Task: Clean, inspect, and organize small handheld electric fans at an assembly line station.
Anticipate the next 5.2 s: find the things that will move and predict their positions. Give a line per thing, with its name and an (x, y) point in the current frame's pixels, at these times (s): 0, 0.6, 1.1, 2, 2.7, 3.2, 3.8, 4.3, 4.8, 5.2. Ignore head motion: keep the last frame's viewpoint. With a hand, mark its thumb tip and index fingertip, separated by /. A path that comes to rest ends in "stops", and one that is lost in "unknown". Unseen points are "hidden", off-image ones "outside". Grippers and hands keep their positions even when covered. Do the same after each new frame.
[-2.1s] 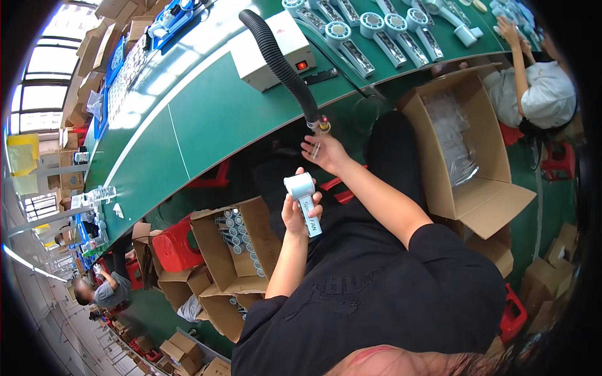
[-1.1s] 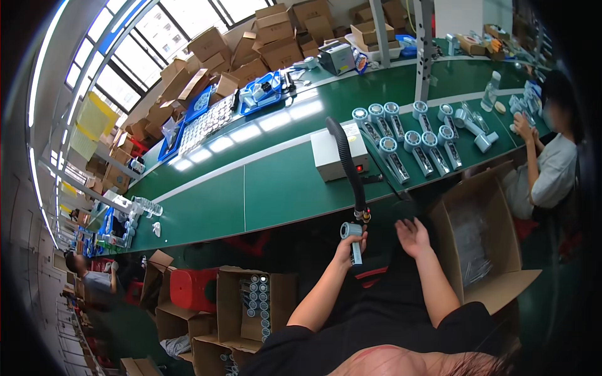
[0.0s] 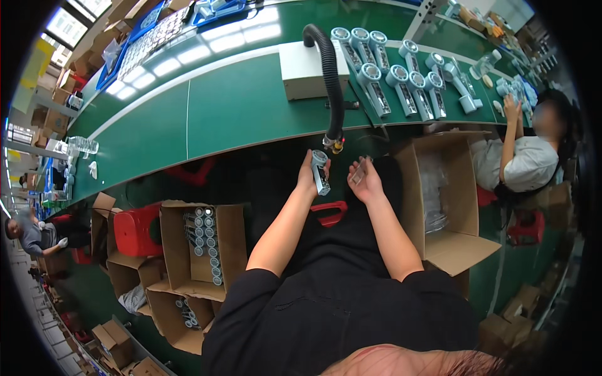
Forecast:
light blue handheld fan: (320, 170) (296, 180) (263, 193) (292, 178) (332, 240) (346, 262) (345, 297) (340, 241) (443, 141) (449, 112)
clear plastic handle cover: (358, 173) (330, 174) (330, 185) (343, 209) (351, 244) (355, 264) (346, 295) (357, 244) (431, 154) (453, 119)
left hand: (316, 151)/(320, 155) (274, 165)/(288, 159) (231, 181)/(250, 163) (264, 171)/(259, 153) (315, 208)/(334, 219) (313, 225)/(334, 236) (317, 284)/(322, 271) (337, 211)/(349, 228) (262, 171)/(265, 166) (252, 179)/(255, 181)
right hand: (368, 159)/(360, 160) (335, 165)/(326, 169) (334, 192)/(334, 180) (340, 216)/(340, 198) (352, 247)/(352, 234) (378, 252)/(361, 258) (379, 297)/(361, 294) (365, 230)/(347, 219) (444, 152)/(440, 142) (449, 121)/(453, 119)

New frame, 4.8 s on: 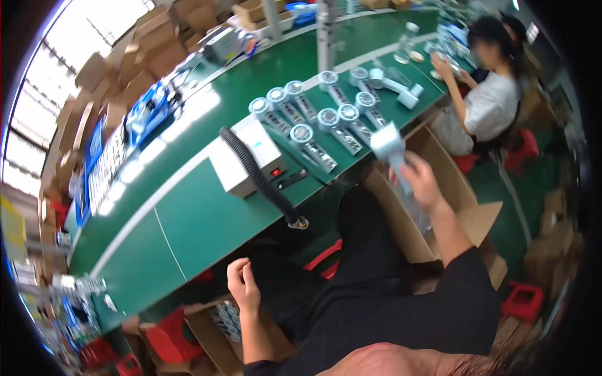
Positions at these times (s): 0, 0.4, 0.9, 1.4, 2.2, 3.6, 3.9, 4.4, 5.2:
light blue handheld fan: (395, 157) (392, 112) (374, 98) (383, 97) stops
clear plastic handle cover: (389, 177) (398, 120) (378, 105) hidden hidden hidden hidden hidden hidden
light blue handheld fan: hidden hidden hidden hidden hidden (228, 335) (236, 284) (253, 262) (252, 309)
crumpled white cloth: (110, 303) (110, 303) (110, 303) (110, 303) (110, 303) (110, 303) (110, 303) (107, 291) (265, 283)
left hand: (248, 268)/(249, 263) (245, 273)/(249, 273) (289, 251)/(288, 248) (252, 235)/(222, 232) (259, 343)/(260, 346) (222, 343)/(211, 321) (129, 288)/(123, 285) (113, 293)/(113, 290) (254, 304)/(257, 283)
right hand: (399, 171)/(392, 162) (393, 124)/(397, 119) (379, 110)/(385, 102) (397, 192)/(399, 187) (401, 187)/(401, 184) (236, 329)/(228, 322) (245, 295)/(244, 295) (257, 277)/(253, 268) (288, 298)/(279, 274)

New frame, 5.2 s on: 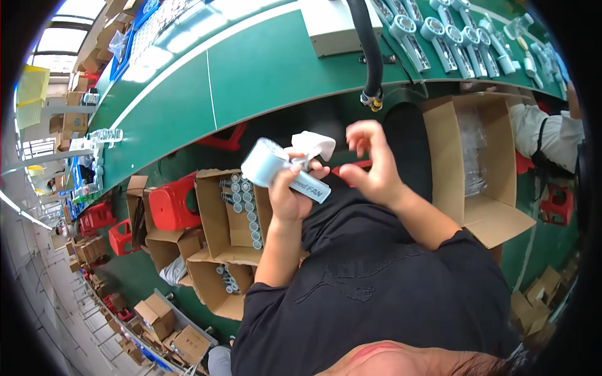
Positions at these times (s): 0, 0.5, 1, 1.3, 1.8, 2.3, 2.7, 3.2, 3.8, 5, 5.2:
light blue handheld fan: (284, 173) (306, 149) (293, 161) (294, 172) (298, 168) (306, 157) (293, 147) (315, 140) (324, 170) (185, 181) (217, 219)
crumpled white cloth: (313, 146) (403, 92) (359, 142) (311, 167) (315, 212) (322, 195) (359, 169) (357, 174) (403, 167) (376, 145) (366, 155)
left hand: (289, 168)/(302, 145) (289, 135)/(314, 111) (251, 139)/(302, 108) (248, 144)/(292, 118) (261, 147)/(303, 126) (264, 135)/(302, 111) (251, 138)/(274, 101) (296, 130)/(282, 104) (299, 148)/(300, 113) (188, 174)/(173, 172) (224, 212)/(212, 216)
right hand: (334, 172)/(336, 139) (401, 92)/(401, 84) (347, 149)/(346, 135) (319, 166)/(302, 161) (321, 184)/(309, 182) (330, 191)/(319, 193) (368, 180)/(362, 164) (353, 187)/(349, 170) (398, 182)/(389, 175) (380, 132)/(376, 139) (369, 144)/(370, 150)

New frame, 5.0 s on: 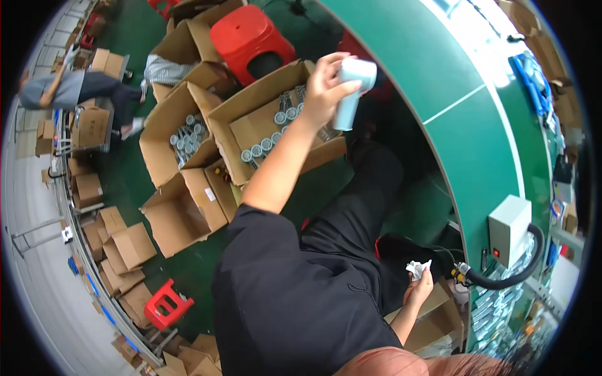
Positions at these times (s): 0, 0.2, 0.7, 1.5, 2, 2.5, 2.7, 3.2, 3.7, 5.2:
light blue handheld fan: (351, 90) (269, 110) (263, 126) (269, 113) (271, 119) stops
crumpled white cloth: (418, 269) (406, 262) (406, 250) (406, 254) (411, 259) (419, 265) (428, 263) (427, 259) (422, 266) (408, 257)
left hand: (352, 84)/(343, 56) (279, 115)/(266, 100) (268, 123)/(253, 125) (269, 125)/(272, 119) (275, 123)/(270, 124) (294, 137)/(292, 135) (266, 149)/(260, 145) (226, 220)/(217, 223) (318, 179)/(317, 172) (407, 266)/(418, 245)
right hand: (428, 268)/(419, 264) (414, 260)/(408, 259) (409, 249)/(405, 250) (409, 253)/(405, 253) (414, 259)/(411, 259) (428, 261)/(423, 257) (437, 255)/(432, 252) (439, 250)/(433, 245) (416, 272)/(424, 265) (411, 259)/(408, 250)

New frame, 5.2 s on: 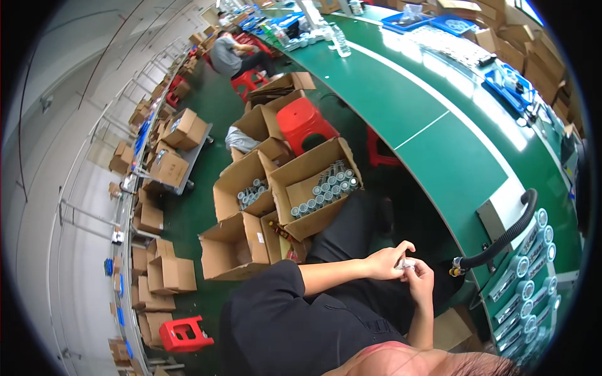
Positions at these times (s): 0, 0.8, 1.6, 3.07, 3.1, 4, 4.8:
crumpled white cloth: (406, 264) (434, 282) (411, 344) hidden hidden hidden (388, 271)
light blue handheld fan: hidden hidden hidden hidden hidden (260, 200) (352, 183)
left hand: (404, 270)/(413, 250) (267, 191)/(264, 197) (319, 179)/(318, 180) (272, 206)/(276, 214) (271, 207)/(276, 215) (263, 200)/(264, 200) (331, 218)/(360, 184)
right hand: (410, 268)/(408, 260) (431, 268)/(435, 262) (421, 344)/(417, 340) (456, 307)/(451, 312) (455, 311)/(450, 316) (424, 261)/(424, 265) (396, 255)/(405, 242)

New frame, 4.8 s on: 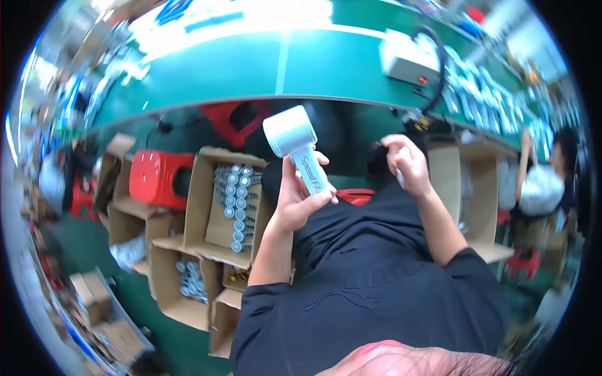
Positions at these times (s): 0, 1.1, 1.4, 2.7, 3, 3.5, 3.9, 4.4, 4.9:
crumpled white cloth: (400, 175) (429, 133) (435, 127) (407, 141) (409, 170) (402, 148) (424, 188) (438, 137) hidden
light blue handheld fan: (298, 150) (415, 155) (413, 132) (402, 145) (398, 145) (396, 151) (384, 144) (386, 134) (407, 141)
left hand: (321, 200)/(305, 144) (395, 141)/(405, 121) (391, 113)/(387, 95) (394, 130)/(375, 112) (395, 132)/(375, 114) (384, 132)/(378, 119) (365, 127)/(369, 114) (360, 110)/(365, 106) (391, 130)/(379, 110)
right hand: (391, 159)/(382, 144) (424, 146)/(411, 124) (439, 130)/(434, 113) (414, 153)/(411, 146) (415, 162)/(412, 156) (419, 164)/(414, 157) (429, 175)/(428, 177) (446, 137)/(445, 121) (410, 155)/(411, 148)

